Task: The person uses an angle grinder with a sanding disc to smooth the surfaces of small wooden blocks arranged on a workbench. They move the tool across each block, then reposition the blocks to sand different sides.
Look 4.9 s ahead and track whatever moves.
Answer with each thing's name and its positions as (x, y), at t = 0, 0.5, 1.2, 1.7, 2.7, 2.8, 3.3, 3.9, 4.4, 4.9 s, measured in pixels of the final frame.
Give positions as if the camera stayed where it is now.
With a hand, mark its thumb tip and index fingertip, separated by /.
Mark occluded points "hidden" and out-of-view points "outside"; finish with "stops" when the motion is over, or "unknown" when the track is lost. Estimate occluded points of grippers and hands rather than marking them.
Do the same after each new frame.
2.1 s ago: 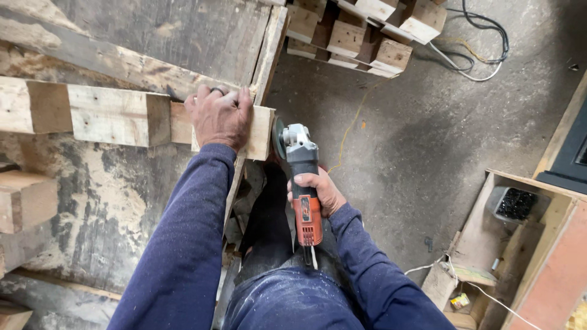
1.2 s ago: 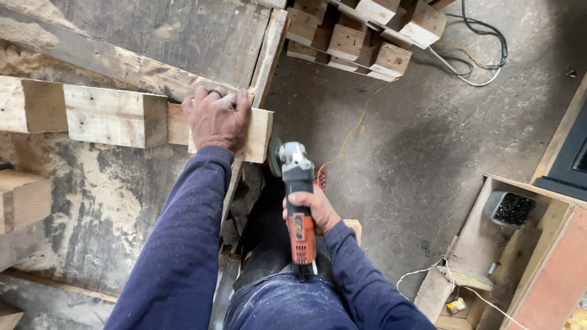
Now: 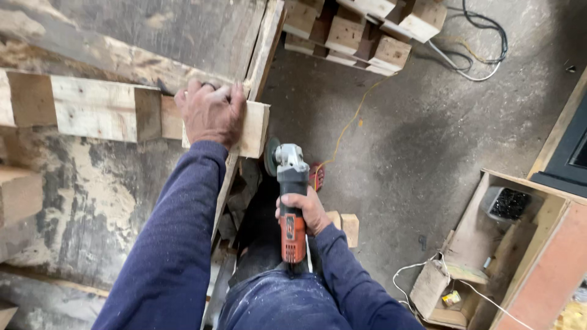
orange and black angle grinder: (292, 199) (293, 199) (296, 187) (297, 176) (298, 175) (301, 181) (296, 186) (297, 178) stops
right hand: (286, 200)/(282, 198) (288, 202)/(282, 195) (289, 190)/(283, 188) (291, 181)/(288, 169) (292, 176)/(289, 171) (293, 178)/(290, 173) (292, 182)/(287, 181) (291, 174)/(287, 174) (290, 181)/(286, 180) (292, 178)/(287, 175)

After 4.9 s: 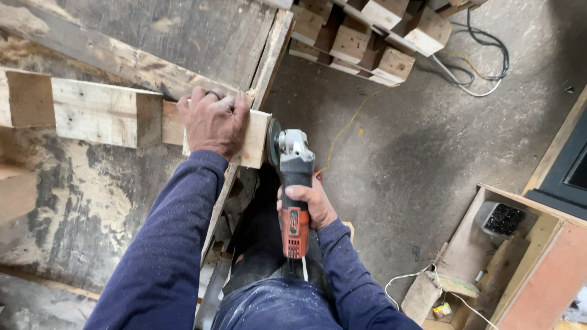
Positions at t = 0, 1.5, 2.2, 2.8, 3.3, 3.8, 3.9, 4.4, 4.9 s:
orange and black angle grinder: (294, 189) (310, 210) (379, 222) (381, 185) (399, 170) (444, 251) (449, 270) (447, 256) (474, 222)
wooden plank with three blocks: (105, 114) (122, 115) (115, 116) (115, 116) (115, 116) (112, 112) (115, 113) (333, 130) (409, 78)
left hand: (247, 90)/(240, 105) (266, 86)/(262, 95) (234, 174)/(229, 161) (337, 248)/(339, 204) (299, 214)/(301, 169) (153, 134)/(163, 68) (158, 143)/(167, 69) (322, 160)/(315, 84) (374, 120)/(406, 71)
right hand: (291, 188)/(286, 184) (304, 205)/(294, 201) (375, 221)/(370, 215) (392, 180)/(379, 167) (404, 167)/(391, 156) (427, 251)/(444, 235) (430, 266)/(450, 252) (443, 252)/(448, 242) (458, 226)/(448, 224)

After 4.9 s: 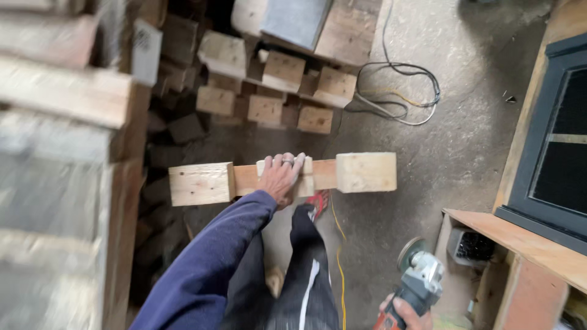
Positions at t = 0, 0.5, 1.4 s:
orange and black angle grinder: (413, 289) (338, 227) (345, 169)
wooden plank with three blocks: (284, 177) (278, 83) (262, 90)
left hand: (287, 198)/(303, 149) (272, 118)/(292, 83) (328, 199)/(340, 203)
right hand: (395, 297)/(389, 292) (324, 231)/(326, 220) (338, 181)/(331, 180)

